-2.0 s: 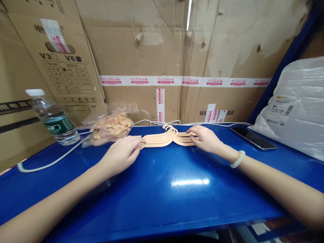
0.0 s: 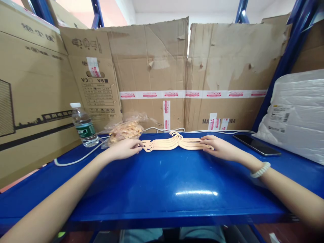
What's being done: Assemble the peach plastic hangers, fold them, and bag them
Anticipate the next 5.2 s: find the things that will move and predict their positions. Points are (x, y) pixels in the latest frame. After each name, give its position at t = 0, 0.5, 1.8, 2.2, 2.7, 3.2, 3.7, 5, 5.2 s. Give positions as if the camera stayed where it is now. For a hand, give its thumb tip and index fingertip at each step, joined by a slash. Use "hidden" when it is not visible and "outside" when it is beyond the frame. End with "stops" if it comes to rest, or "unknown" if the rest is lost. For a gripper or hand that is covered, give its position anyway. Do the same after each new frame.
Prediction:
peach folding plastic hanger: (178, 144) (178, 144) (179, 141) (183, 133) (176, 138) (175, 139) (177, 140) (177, 163) (178, 166)
left hand: (142, 147)/(143, 148) (149, 158)/(148, 160) (161, 160)/(163, 154) (152, 148)/(148, 144) (160, 153)/(162, 147) (159, 150)/(159, 144) (160, 150)/(160, 144) (171, 160)/(170, 151) (172, 162)/(172, 154)
right hand: (203, 147)/(199, 145) (204, 149)/(199, 148) (202, 149)/(203, 149) (205, 144)/(204, 141) (200, 150)/(195, 148) (205, 143)/(204, 143) (201, 141)/(198, 137) (190, 176)/(175, 155) (190, 178)/(176, 161)

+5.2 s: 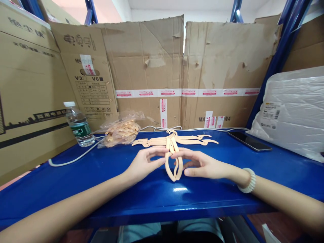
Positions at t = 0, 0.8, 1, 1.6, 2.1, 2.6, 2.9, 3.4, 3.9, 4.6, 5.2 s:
peach folding plastic hanger: (175, 140) (175, 140) (175, 140) (175, 140) (175, 140) (175, 140) (175, 140) (175, 140) (175, 140) (175, 140) (181, 129)
left hand: (168, 159)/(169, 151) (165, 170)/(172, 152) (164, 169)/(171, 151) (162, 170)/(165, 164) (161, 167)/(165, 165) (162, 168)/(167, 164) (163, 167)/(167, 164) (163, 168)/(168, 164) (163, 169)/(168, 164) (157, 164)/(162, 160) (157, 155)/(157, 150)
right hand: (186, 174)/(172, 158) (181, 173)/(170, 157) (181, 174)/(172, 156) (181, 173)/(173, 161) (184, 167)/(178, 163) (185, 166)/(180, 164) (185, 165)/(181, 164) (185, 168)/(178, 165) (185, 167)/(179, 165) (196, 146)/(193, 144) (200, 139)/(202, 138)

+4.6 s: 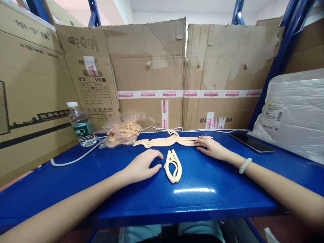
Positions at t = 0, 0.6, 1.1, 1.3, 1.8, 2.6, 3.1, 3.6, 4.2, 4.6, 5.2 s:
peach folding plastic hanger: (176, 141) (183, 130) (180, 136) (175, 137) (174, 138) (175, 145) (175, 163) (173, 160) (175, 160) (178, 161) (187, 163)
left hand: (159, 165)/(163, 161) (158, 156)/(159, 151) (159, 153)/(153, 134) (159, 155)/(164, 146) (161, 150)/(162, 147) (157, 148)/(153, 141) (166, 154)/(162, 143) (169, 160)/(165, 153) (169, 162)/(169, 153) (169, 164)/(170, 147) (172, 183)/(180, 175)
right hand: (198, 147)/(194, 146) (202, 141)/(204, 140) (199, 146)/(198, 145) (197, 149)/(195, 148) (203, 144)/(197, 143) (198, 141)/(193, 137) (190, 154)/(194, 151) (189, 166)/(176, 155) (190, 166)/(176, 155) (193, 164)/(176, 152) (187, 177)/(179, 152)

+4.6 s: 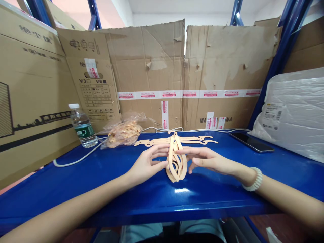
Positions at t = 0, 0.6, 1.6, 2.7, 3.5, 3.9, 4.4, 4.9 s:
peach folding plastic hanger: (173, 170) (172, 166) (168, 163) stops
peach folding plastic hanger: (178, 160) (187, 163) (184, 164) stops
left hand: (170, 163)/(171, 147) (172, 182)/(180, 174) (168, 177)/(179, 169) (155, 164)/(157, 163) (154, 165)/(155, 164) (151, 160)/(151, 160) stops
right hand: (193, 163)/(177, 152) (187, 176)/(179, 152) (185, 178)/(176, 154) (194, 180)/(181, 152) (190, 168)/(183, 154) (191, 159)/(187, 154) (192, 157)/(188, 151) (199, 147)/(194, 141)

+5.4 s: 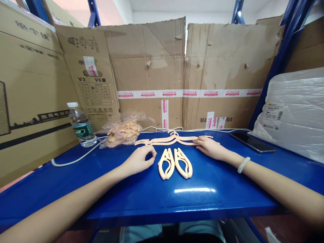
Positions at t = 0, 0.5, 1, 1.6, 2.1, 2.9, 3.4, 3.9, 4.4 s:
peach folding plastic hanger: (177, 140) (179, 136) (183, 127) (173, 137) (172, 136) (174, 137) (176, 165) (176, 164) (175, 160)
left hand: (151, 158)/(154, 159) (155, 157)/(156, 154) (154, 148)/(150, 142) (157, 148)/(160, 144) (158, 147)/(159, 143) (158, 148)/(161, 144) (164, 151)/(161, 143) (166, 155)/(162, 142) (167, 156)/(165, 152)
right hand: (197, 146)/(192, 144) (199, 144)/(200, 145) (201, 139)/(202, 139) (198, 143)/(193, 142) (202, 138)/(197, 130) (199, 140)/(197, 130) (193, 148)/(195, 145) (190, 167)/(176, 158) (191, 178)/(174, 155)

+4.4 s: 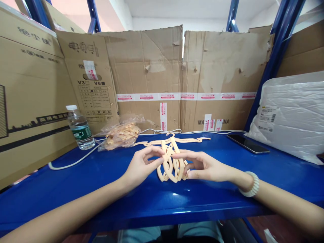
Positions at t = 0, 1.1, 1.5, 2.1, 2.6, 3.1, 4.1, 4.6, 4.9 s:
peach folding plastic hanger: (164, 168) (164, 168) (164, 168) (165, 166) (164, 165) (160, 162) stops
peach folding plastic hanger: (182, 168) (182, 168) (182, 168) (182, 168) (180, 166) (175, 162) stops
peach folding plastic hanger: (173, 162) (171, 159) (175, 162) (201, 159) (195, 165) (190, 162) stops
left hand: (165, 158)/(163, 154) (167, 159)/(164, 155) (167, 161)/(166, 152) (163, 164)/(169, 158) (172, 201)/(182, 176) (172, 200)/(180, 173) (147, 167)/(163, 161) (143, 164)/(157, 158) (142, 161)/(153, 158)
right hand: (189, 179)/(172, 157) (190, 193)/(171, 157) (193, 183)/(173, 161) (194, 160)/(197, 162) (202, 180)/(187, 157) (191, 177)/(181, 155) (196, 149)/(190, 145) (198, 148)/(196, 152) (198, 151)/(195, 152)

